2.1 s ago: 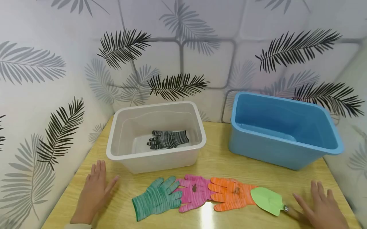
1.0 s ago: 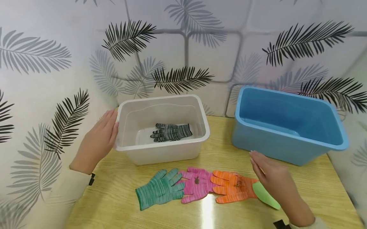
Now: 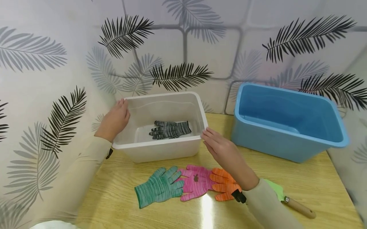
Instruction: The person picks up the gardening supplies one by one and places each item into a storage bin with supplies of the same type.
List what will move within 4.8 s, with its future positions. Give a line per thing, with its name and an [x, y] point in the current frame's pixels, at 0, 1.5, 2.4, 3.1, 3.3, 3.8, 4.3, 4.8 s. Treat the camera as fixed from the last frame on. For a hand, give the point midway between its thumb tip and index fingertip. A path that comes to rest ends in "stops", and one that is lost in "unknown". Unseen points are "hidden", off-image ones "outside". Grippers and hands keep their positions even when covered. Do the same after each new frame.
white plastic bin: [161, 127] [164, 126] [172, 128] stops
left hand: [133, 105] [136, 106] [146, 105] [147, 105] [147, 105] [148, 105] [162, 102] [227, 132]
right hand: [202, 138] [203, 140] [208, 148] [208, 149] [208, 149] [208, 149] [241, 138] [305, 118]

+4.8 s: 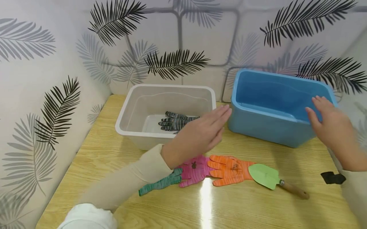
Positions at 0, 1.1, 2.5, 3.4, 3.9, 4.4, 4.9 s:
blue plastic bin: [284, 107] [282, 107] [277, 108] [270, 114] [268, 116] [268, 118] [268, 119]
left hand: [223, 120] [257, 118] [255, 123] [250, 134] [249, 137] [250, 141] [250, 142]
right hand: [301, 105] [316, 100] [309, 99] [302, 102] [300, 104] stops

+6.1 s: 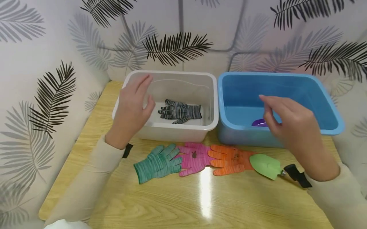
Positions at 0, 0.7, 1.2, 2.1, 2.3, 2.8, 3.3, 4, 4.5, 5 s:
green glove: [158, 163] [158, 163] [158, 163] [158, 161] [158, 161] [158, 161] [160, 160] [161, 157] [152, 156] [170, 151]
left hand: [155, 87] [134, 81] [135, 84] stops
right hand: [258, 104] [159, 170] [147, 176] [147, 173] [148, 172] [149, 171] [148, 170] [143, 163] [155, 151] [174, 138]

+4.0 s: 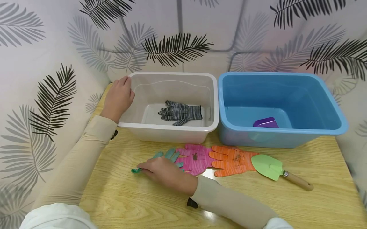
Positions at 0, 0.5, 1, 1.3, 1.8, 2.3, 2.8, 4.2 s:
green glove: [161, 159] [152, 158] [170, 153] [177, 144] [187, 113] [184, 71] [177, 68] [173, 91]
right hand: [144, 165] [155, 153] [173, 139] [184, 128] [196, 94] [188, 55] [179, 53] [170, 81]

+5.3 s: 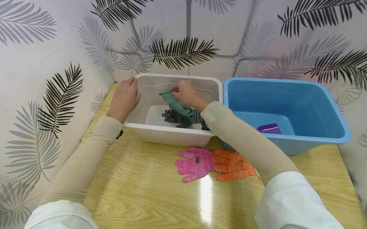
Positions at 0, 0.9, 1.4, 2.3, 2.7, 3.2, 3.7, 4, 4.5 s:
green glove: [177, 106] [174, 109] [170, 119] stops
right hand: [173, 94] [170, 99] [171, 99] [172, 86] [183, 79] [210, 102] [211, 151] [208, 164] [201, 173]

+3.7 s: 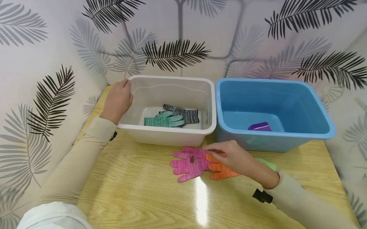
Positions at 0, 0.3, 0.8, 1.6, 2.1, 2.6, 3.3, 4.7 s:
pink glove: [191, 163] [191, 163] [191, 163] [190, 162] [188, 161] [191, 166] [190, 164] [193, 85]
right hand: [205, 150] [202, 163] [195, 173] [200, 168] [195, 165] [193, 163] [192, 156] [195, 80]

